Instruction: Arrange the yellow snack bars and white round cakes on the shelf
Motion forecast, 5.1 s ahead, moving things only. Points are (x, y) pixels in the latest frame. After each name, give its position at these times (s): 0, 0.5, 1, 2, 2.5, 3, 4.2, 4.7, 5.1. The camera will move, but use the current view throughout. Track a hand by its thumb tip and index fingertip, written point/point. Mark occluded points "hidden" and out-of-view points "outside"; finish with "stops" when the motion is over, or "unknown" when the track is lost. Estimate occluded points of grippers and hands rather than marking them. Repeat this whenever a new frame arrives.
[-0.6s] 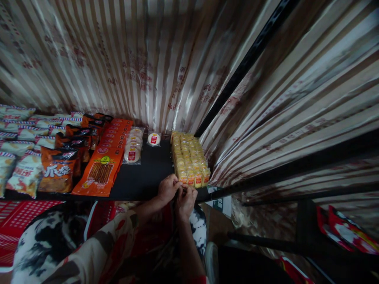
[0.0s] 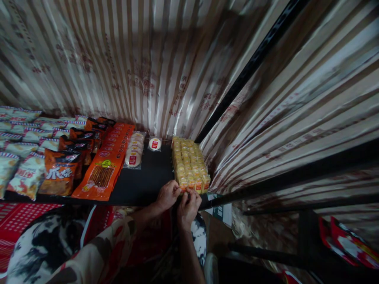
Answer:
left hand: (179, 189)/(178, 191) (179, 191)/(178, 191) (173, 187)/(175, 190) (175, 145)/(173, 142) (176, 143)/(176, 141) (178, 144)/(176, 140) (173, 140)/(175, 136) (173, 141)/(176, 140) (176, 141)/(176, 141)
right hand: (187, 193)/(187, 189) (184, 196)/(184, 191) (184, 197)/(184, 191) (186, 145)/(188, 140) (186, 144)/(188, 140) (185, 144)/(186, 140) (183, 137)/(181, 135) (181, 137)/(179, 137) (182, 139)/(181, 139)

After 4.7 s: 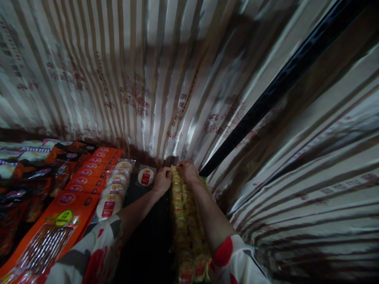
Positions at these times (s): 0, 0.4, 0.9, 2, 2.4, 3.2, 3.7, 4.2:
left hand: (169, 173)/(173, 171) (172, 173)/(173, 174) (172, 172)/(173, 174) (171, 180)/(172, 180) (171, 188)/(172, 189) (172, 187)/(174, 188) (173, 188)/(175, 188) (173, 204)/(172, 201)
right hand: (179, 167)/(177, 167) (181, 170)/(179, 169) (180, 172)/(178, 172) (181, 178)/(178, 179) (182, 181)/(178, 179) (182, 182)/(177, 181) (182, 188)/(178, 186) (185, 187)/(181, 185)

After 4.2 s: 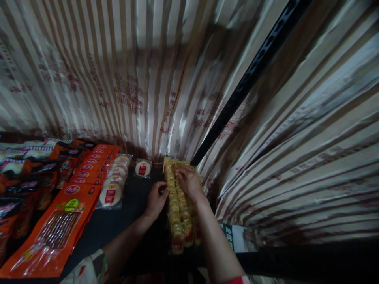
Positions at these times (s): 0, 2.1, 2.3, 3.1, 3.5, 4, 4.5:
right hand: (177, 174)/(174, 173) (175, 183)/(171, 180) (175, 182)/(171, 179) (177, 186)/(173, 185) (176, 188)/(174, 188) (176, 185)/(175, 185) (178, 189)/(175, 187)

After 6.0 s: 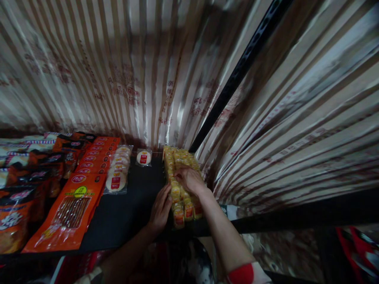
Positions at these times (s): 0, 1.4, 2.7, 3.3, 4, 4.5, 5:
rows of yellow wrapped snack bars: (182, 185) (185, 183) (185, 178) stops
left hand: (169, 197)/(171, 187) (174, 209)/(170, 191) (178, 204)/(174, 185) (181, 168)/(181, 160) (192, 178)/(188, 168) (188, 167)/(183, 158) (195, 168)/(191, 159)
right hand: (176, 177)/(175, 177) (178, 227)/(182, 217) (184, 209)/(198, 198) (178, 205)/(198, 197) (179, 206)/(197, 197) (178, 206)/(197, 197) (179, 205)/(202, 200)

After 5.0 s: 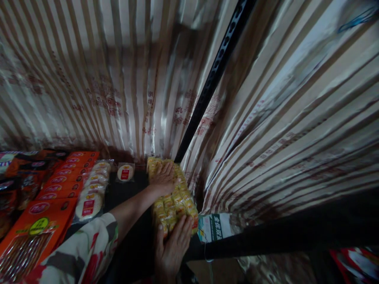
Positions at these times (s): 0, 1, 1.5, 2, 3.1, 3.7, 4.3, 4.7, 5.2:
rows of yellow wrapped snack bars: (172, 194) (171, 199) (170, 198) (170, 198) (166, 204) stops
left hand: (179, 179)/(175, 169) (186, 181)/(180, 170) (183, 177)/(177, 167) (182, 177)/(175, 167) (162, 167)/(158, 161) (162, 169)/(157, 162) (159, 173)/(156, 166) (162, 174)/(158, 168) (160, 185)/(158, 174)
right hand: (162, 227)/(185, 217) (174, 226)/(195, 219) (175, 225)/(196, 218) (175, 227)/(196, 220) (164, 168)/(165, 161) (162, 171)/(161, 162) (160, 173)/(162, 163) (161, 175)/(162, 165) (162, 179)/(164, 169)

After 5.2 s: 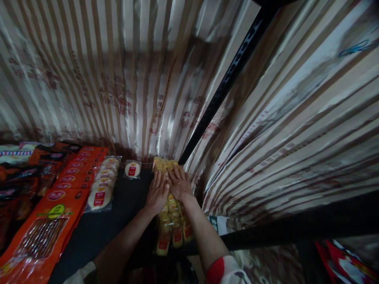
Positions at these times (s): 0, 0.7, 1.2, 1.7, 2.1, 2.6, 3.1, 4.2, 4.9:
rows of yellow wrapped snack bars: (172, 203) (171, 205) (171, 204) (172, 205) (174, 203) (173, 200) (174, 201) (174, 197) (175, 192)
left hand: (166, 183)/(164, 173) (169, 185)/(166, 175) (172, 190)/(168, 179) (168, 187)/(166, 176) (153, 252)/(148, 228) (156, 252)/(156, 230) (160, 252)/(157, 229) (164, 251)/(162, 226) (167, 220)/(165, 201)
right hand: (168, 178)/(169, 168) (169, 180)/(170, 170) (171, 185)/(174, 175) (182, 181)/(185, 170) (185, 240)/(201, 224) (178, 245)/(192, 231) (177, 246)/(189, 232) (172, 230)/(191, 219) (173, 231)/(186, 217)

